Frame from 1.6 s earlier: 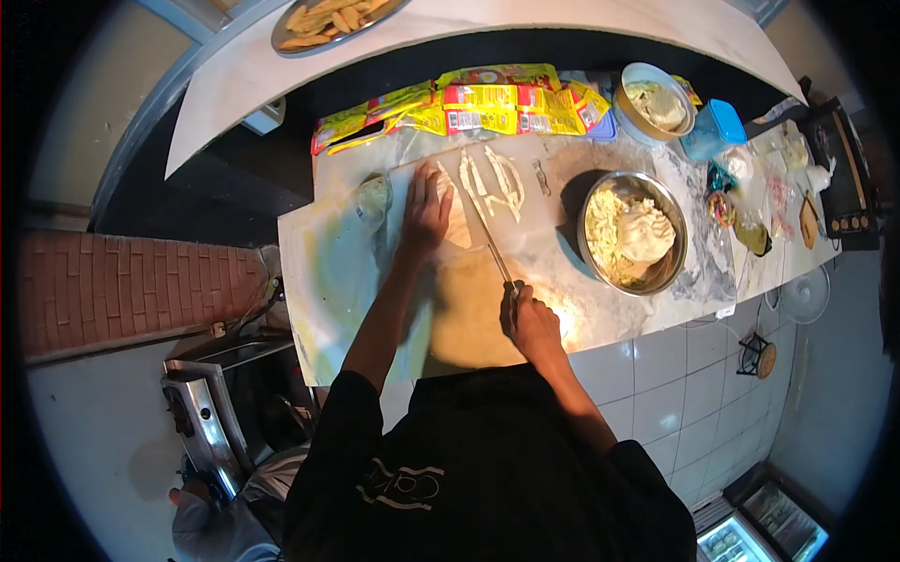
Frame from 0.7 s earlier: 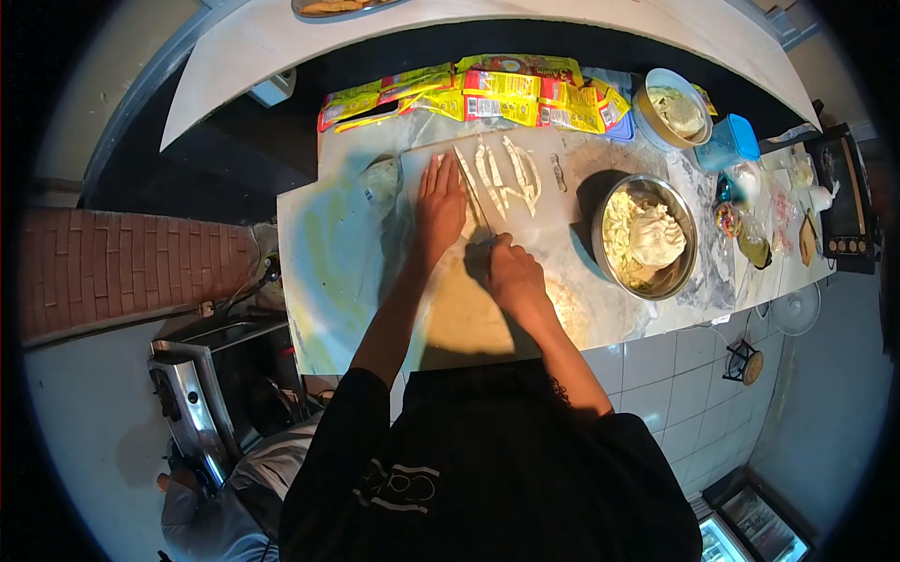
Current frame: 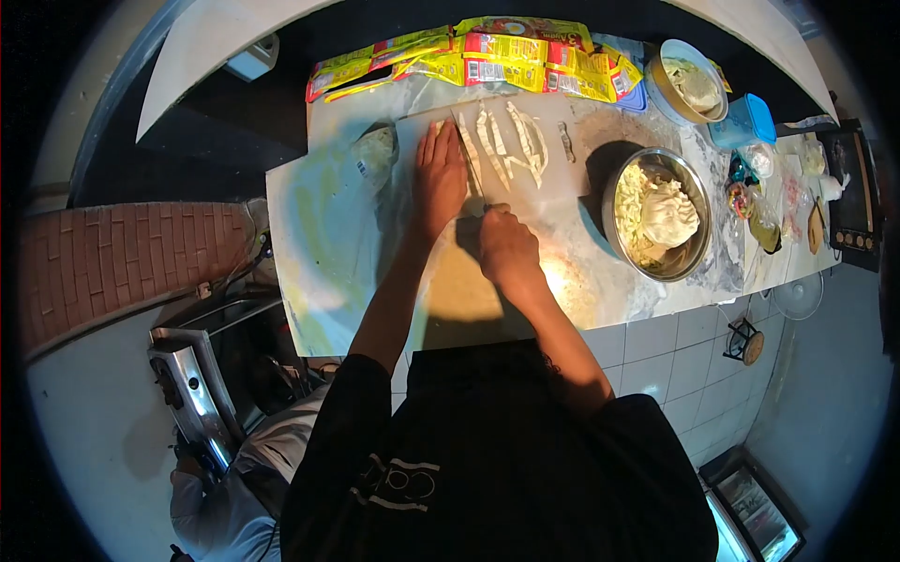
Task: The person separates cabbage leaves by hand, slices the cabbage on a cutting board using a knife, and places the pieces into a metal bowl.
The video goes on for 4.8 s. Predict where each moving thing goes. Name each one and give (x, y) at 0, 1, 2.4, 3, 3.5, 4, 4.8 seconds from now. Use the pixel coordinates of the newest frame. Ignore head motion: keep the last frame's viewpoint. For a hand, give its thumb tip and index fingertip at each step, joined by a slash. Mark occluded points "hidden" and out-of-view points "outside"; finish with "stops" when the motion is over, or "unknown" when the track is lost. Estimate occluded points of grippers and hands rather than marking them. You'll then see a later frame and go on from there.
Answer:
long kitchen knife: (472, 178) (477, 186) (485, 194) (470, 180) (459, 176) (457, 166) (477, 214)
right hand: (488, 242)/(500, 220) (496, 250)/(506, 237) (492, 252)/(509, 238) (482, 245)/(496, 221) (474, 244)/(488, 219) (478, 223)/(487, 209) (498, 277)/(507, 269)

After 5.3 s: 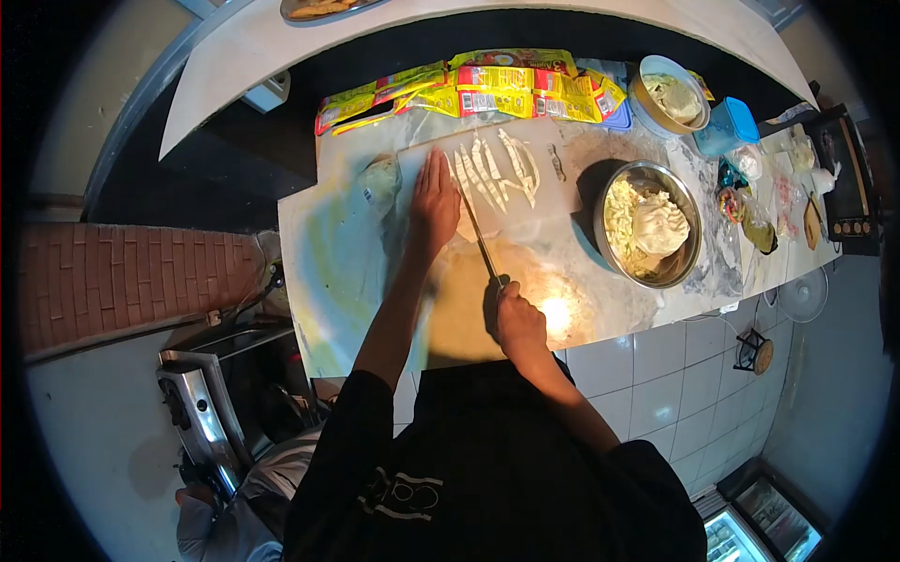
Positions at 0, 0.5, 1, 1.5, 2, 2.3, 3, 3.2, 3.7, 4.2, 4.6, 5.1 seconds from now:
long kitchen knife: (482, 247) (482, 235) (489, 224) (457, 200) (460, 204) (458, 198) (455, 197) (456, 205) (456, 203) (460, 210) (468, 221) (479, 239)
right hand: (503, 301)/(511, 299) (499, 286)/(512, 282) (500, 283)/(516, 277) (472, 253)/(486, 240) (476, 259)/(489, 240) (474, 252)/(486, 238) (474, 249)/(483, 233) (481, 264)/(485, 253) (480, 255)/(484, 243) (487, 272)/(493, 255) (500, 282)/(503, 266) (511, 296)/(517, 288)

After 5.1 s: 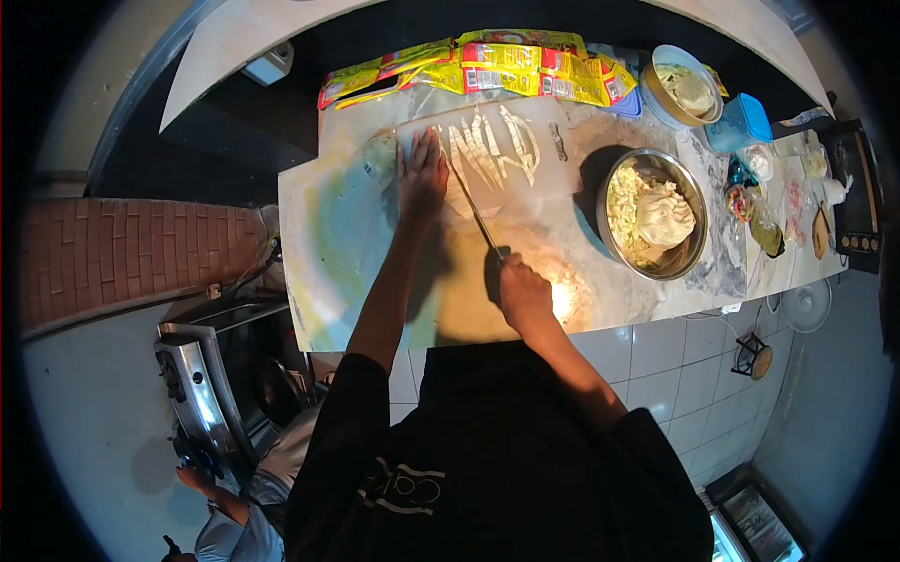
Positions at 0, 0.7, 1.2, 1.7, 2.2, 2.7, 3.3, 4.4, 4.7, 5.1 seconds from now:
long kitchen knife: (477, 218) (476, 200) (480, 197) (475, 184) (450, 178) (447, 176) (449, 169) (455, 179) (449, 167) (448, 165)
right hand: (507, 277)/(514, 270) (494, 252)/(507, 245) (494, 247)/(507, 246) (490, 236)/(506, 227) (459, 234)/(475, 219) (459, 241)/(477, 216) (465, 220)/(479, 210) (472, 230)/(483, 219) (471, 220)/(477, 205) (465, 219)/(475, 202)

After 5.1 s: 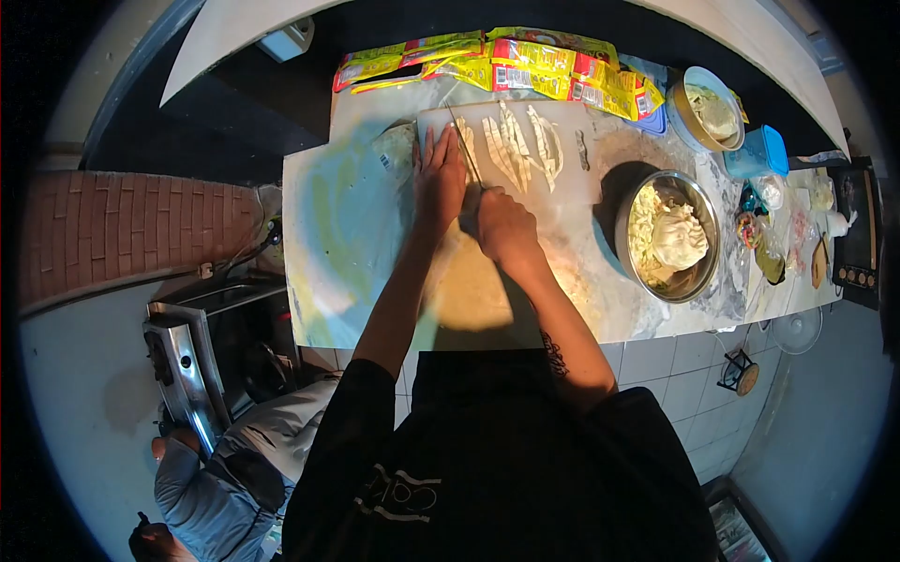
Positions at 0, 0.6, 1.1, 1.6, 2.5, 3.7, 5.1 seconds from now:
long kitchen knife: (471, 166) (474, 176) (478, 187) (479, 186) (482, 184) (495, 218) (526, 257)
right hand: (485, 224)/(496, 207) (489, 239)/(502, 221) (497, 258)/(507, 238) (490, 256)/(507, 235) (500, 255)/(513, 239) (520, 285)/(528, 273) (554, 319)/(568, 308)

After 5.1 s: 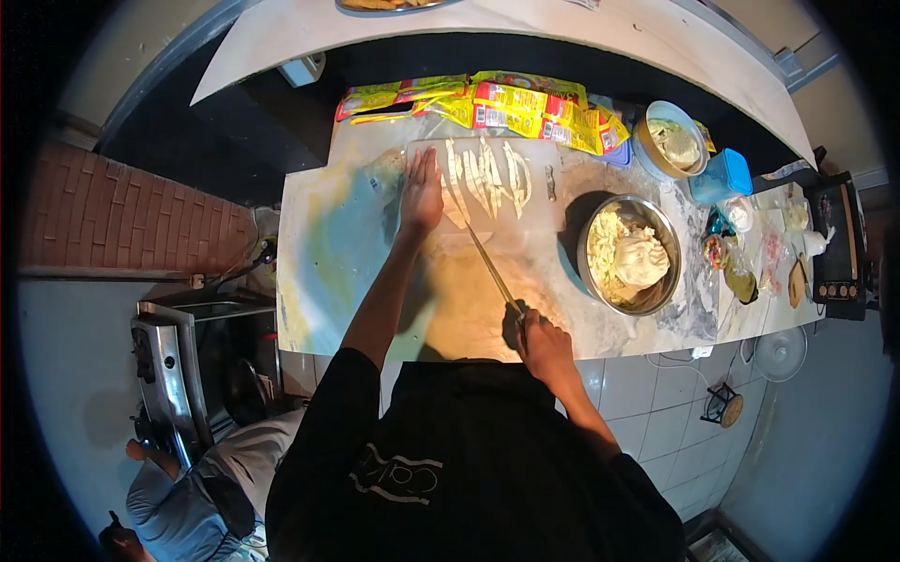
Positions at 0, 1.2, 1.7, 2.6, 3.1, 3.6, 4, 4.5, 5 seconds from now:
long kitchen knife: (494, 274) (456, 209) (460, 203) (453, 205) (450, 200) (450, 200) (449, 199) (456, 199) (457, 195)
left hand: (439, 175)/(432, 149) (435, 183)/(437, 169) (435, 179)/(431, 171) (442, 185)/(436, 174) (441, 185)/(433, 161) (438, 184)/(436, 164) (439, 183)/(437, 168) (440, 180)/(438, 174) (443, 165)/(439, 158)
right hand: (519, 331)/(532, 322) (464, 245)/(478, 247) (466, 243)/(480, 243) (462, 246)/(476, 246) (459, 249)/(472, 237) (460, 257)/(471, 236) (457, 257)/(468, 237) (457, 238)/(471, 231) (461, 235)/(473, 228)

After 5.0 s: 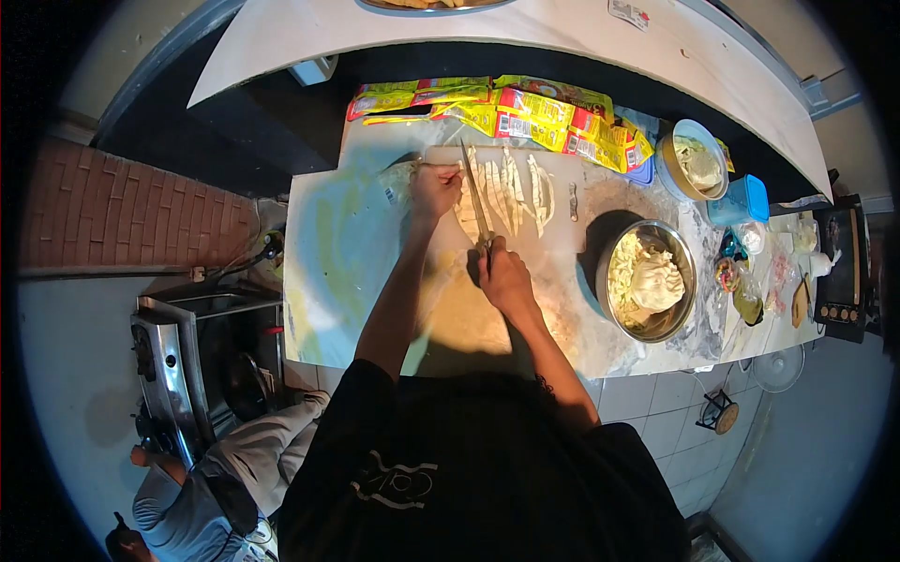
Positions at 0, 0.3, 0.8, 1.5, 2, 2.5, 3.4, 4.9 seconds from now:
left hand: (463, 175)/(458, 167) (460, 176)/(458, 168) (454, 176)/(460, 170) (456, 175)/(459, 170) (456, 176)/(460, 172) (457, 179)/(460, 172) (457, 178)/(461, 174) (462, 188)/(460, 187)
right hand: (481, 254)/(493, 246) (482, 251)/(491, 243) (482, 250)/(492, 241) (478, 249)/(493, 240) (479, 254)/(497, 235) (482, 255)/(492, 238) (486, 267)/(499, 248) (485, 279)/(498, 264)

